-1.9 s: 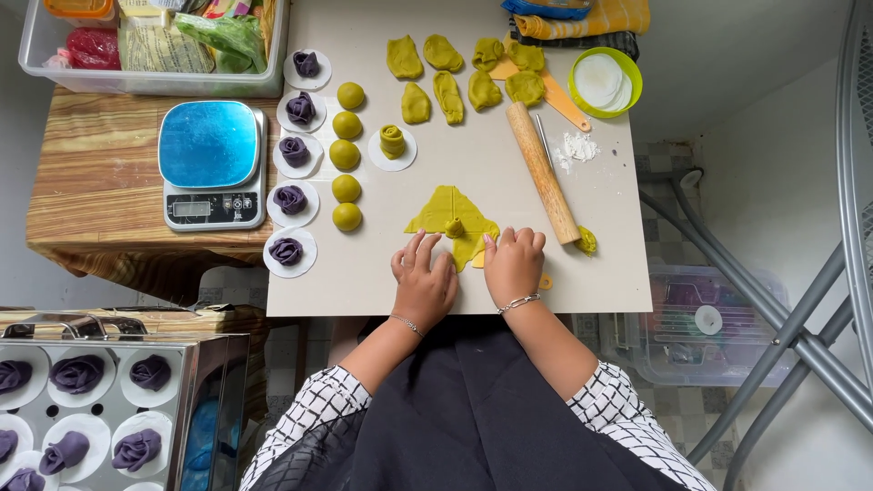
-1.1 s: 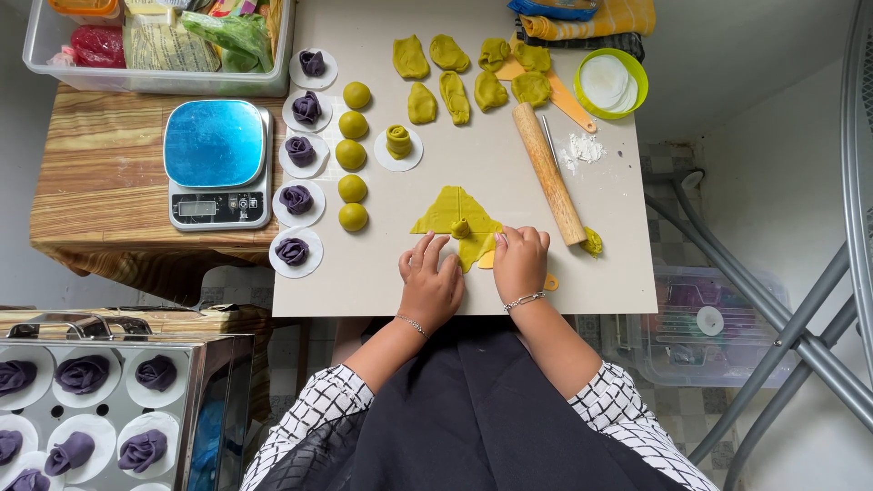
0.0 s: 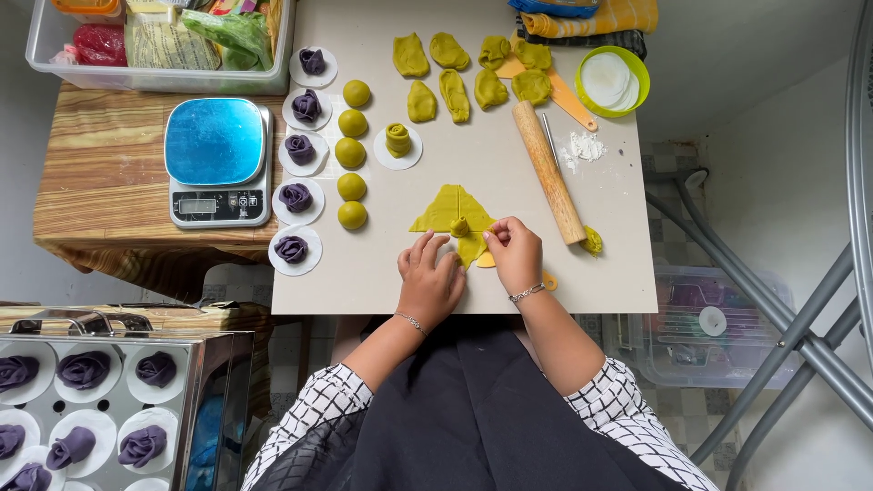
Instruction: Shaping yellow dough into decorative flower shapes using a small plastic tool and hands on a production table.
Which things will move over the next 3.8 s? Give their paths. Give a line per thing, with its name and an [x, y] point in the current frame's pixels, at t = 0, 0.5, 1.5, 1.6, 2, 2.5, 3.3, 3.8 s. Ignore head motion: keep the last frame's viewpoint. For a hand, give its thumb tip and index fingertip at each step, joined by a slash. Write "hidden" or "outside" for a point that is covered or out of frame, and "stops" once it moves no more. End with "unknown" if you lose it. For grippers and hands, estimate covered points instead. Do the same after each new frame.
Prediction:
orange plastic scraper: [516, 267] [516, 264] [511, 254] [510, 253] [508, 249] [512, 254] [552, 259] [552, 259]
left hand: [459, 270]/[456, 262] [476, 261]/[456, 253] [460, 257]/[457, 252] [457, 253]/[456, 248] [456, 262]/[457, 258] [451, 264]/[454, 261] [449, 261]/[451, 259] [447, 250]/[451, 245]
right hand: [488, 234]/[494, 231] [488, 230]/[494, 223] [495, 228]/[503, 219] [497, 231]/[505, 220] [500, 252]/[509, 239] [504, 267]/[510, 255] [486, 272]/[499, 252] [481, 256]/[480, 241]

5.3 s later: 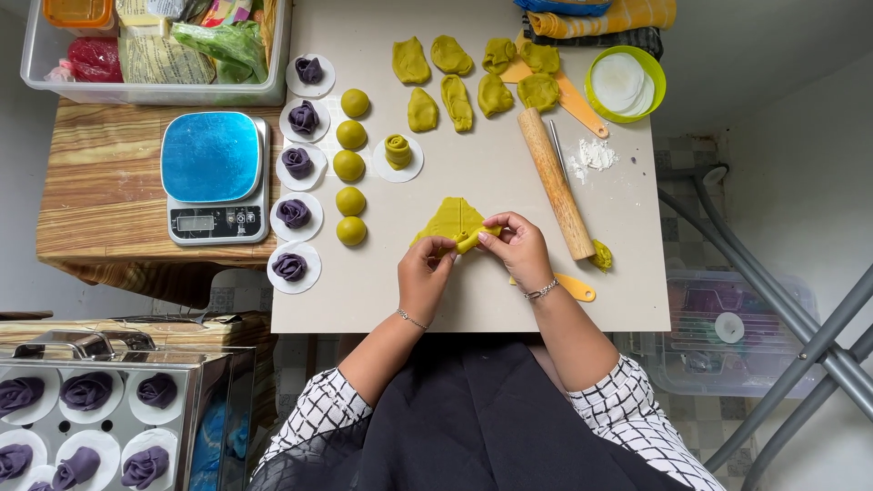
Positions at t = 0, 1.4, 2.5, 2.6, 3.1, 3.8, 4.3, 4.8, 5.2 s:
left hand: [453, 254]/[452, 244] [437, 248]/[446, 237] [443, 263]/[444, 231] [437, 260]/[439, 226] [442, 245]/[444, 239] [450, 228]/[454, 225] [447, 227]/[449, 215] [452, 230]/[466, 215] [443, 241]/[456, 224]
right hand: [478, 236]/[482, 224] [458, 251]/[452, 225] [460, 252]/[457, 222] [459, 252]/[456, 222] [459, 247]/[459, 231] [467, 236]/[465, 226] [477, 228]/[469, 222] [471, 232]/[466, 226] [474, 241]/[471, 235]

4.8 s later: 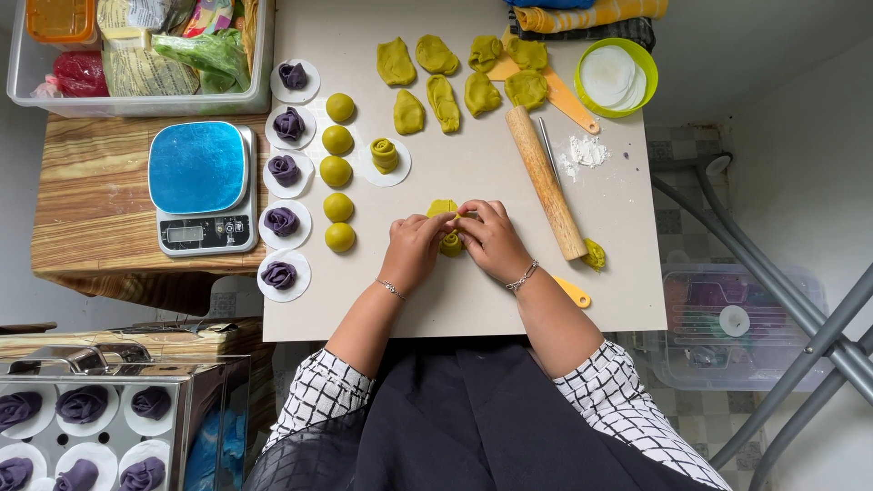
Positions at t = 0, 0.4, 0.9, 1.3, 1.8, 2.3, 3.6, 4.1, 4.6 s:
orange plastic scraper: [557, 282] [557, 282] [557, 282] [557, 282] [557, 282] [557, 282] [544, 283] [530, 266] [509, 249]
triangular yellow dough petal: [454, 207] [454, 207] [454, 207] [454, 207] [454, 207] [454, 207] [454, 207] [454, 207] [450, 233]
left hand: [441, 233]/[454, 218] [432, 245]/[445, 227] [439, 270]/[440, 234] [445, 283]/[433, 240] [457, 304]/[439, 254] [450, 303]/[436, 253] [454, 251]/[443, 240] stops
right hand: [460, 234]/[455, 228] [463, 243]/[460, 238] [475, 244]/[465, 238] [478, 263]/[463, 248] [475, 279]/[461, 254] [479, 276]/[459, 245] [549, 298]/[561, 294] [543, 276]/[540, 266] [519, 253]/[515, 244]

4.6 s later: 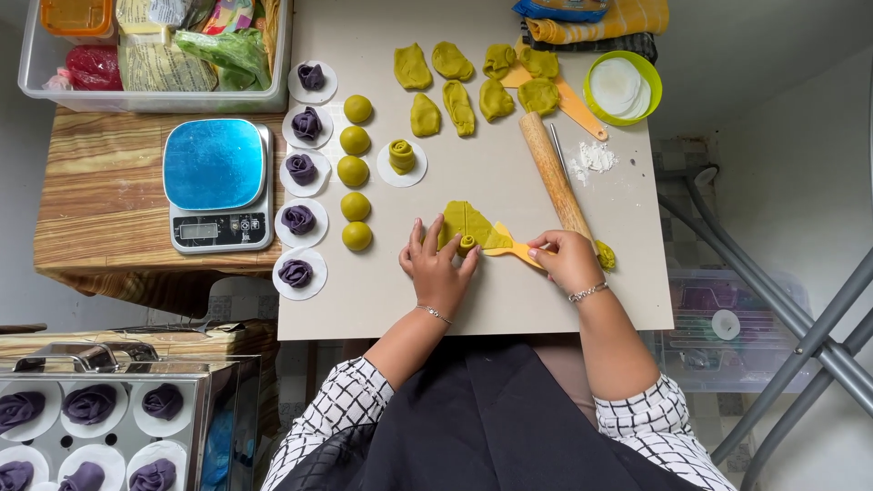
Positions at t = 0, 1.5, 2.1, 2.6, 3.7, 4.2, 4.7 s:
orange plastic scraper: [522, 251] [509, 220] [512, 211] [517, 202] [526, 240] [537, 245] [534, 251]
left hand: [475, 249]/[461, 239] [474, 213]/[472, 204] [469, 208]/[468, 207] [468, 208]/[470, 201] [483, 219]/[482, 196] [480, 217]/[480, 195] [439, 191]/[443, 176]
right hand: [535, 254]/[530, 245] [517, 219]/[513, 210] [525, 207]/[521, 202] [527, 191]/[527, 191] [536, 234]/[536, 233] [552, 246]/[550, 240] [549, 252]/[548, 248]

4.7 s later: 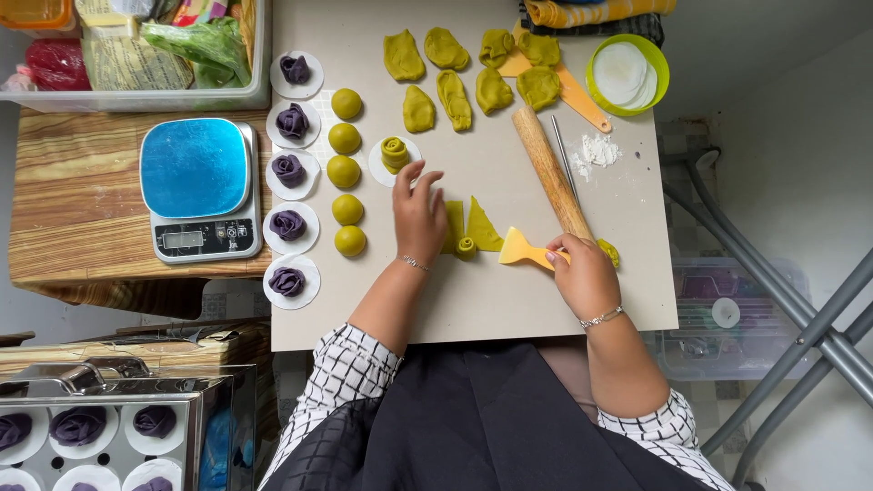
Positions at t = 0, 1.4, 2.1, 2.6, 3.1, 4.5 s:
orange plastic scraper: [536, 254] [563, 255] [535, 260] [513, 234] [512, 230] [507, 225]
left hand: [435, 192]/[439, 177] [455, 291]/[436, 249] unknown
right hand: [552, 254]/[551, 250] [585, 261]/[596, 253] [555, 263]/[553, 259] [529, 231]/[526, 226] [526, 228]/[530, 224] [490, 243]/[490, 241]

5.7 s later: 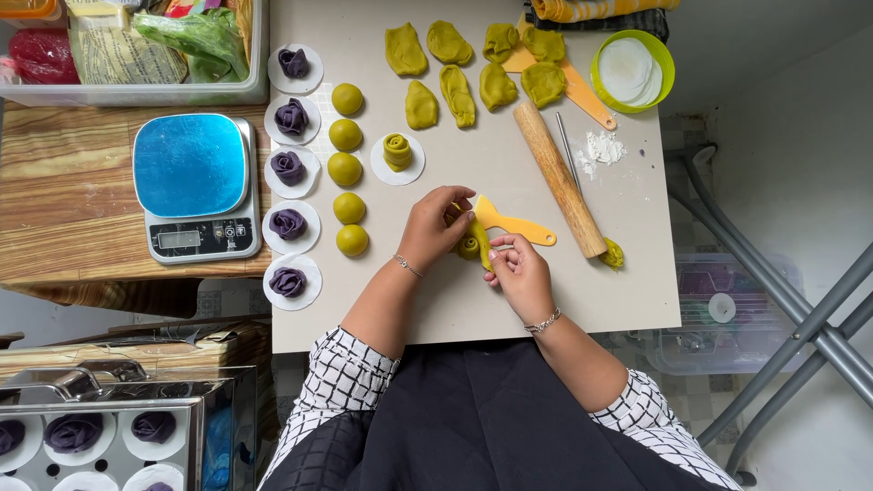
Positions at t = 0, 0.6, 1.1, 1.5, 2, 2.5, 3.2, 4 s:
left hand: [468, 217]/[471, 197] [464, 212]/[469, 194] [464, 211]/[468, 193] [456, 218]/[471, 210] [455, 234]/[468, 226] [455, 249]/[457, 243] [462, 254]/[460, 246] [469, 259]/[460, 241]
right hand: [494, 252]/[493, 244] [483, 246]/[484, 243] [487, 251]/[487, 238] [486, 258]/[488, 246] [474, 263]/[486, 261] [478, 264]/[478, 277] [502, 264]/[481, 264] [495, 248]/[483, 236]

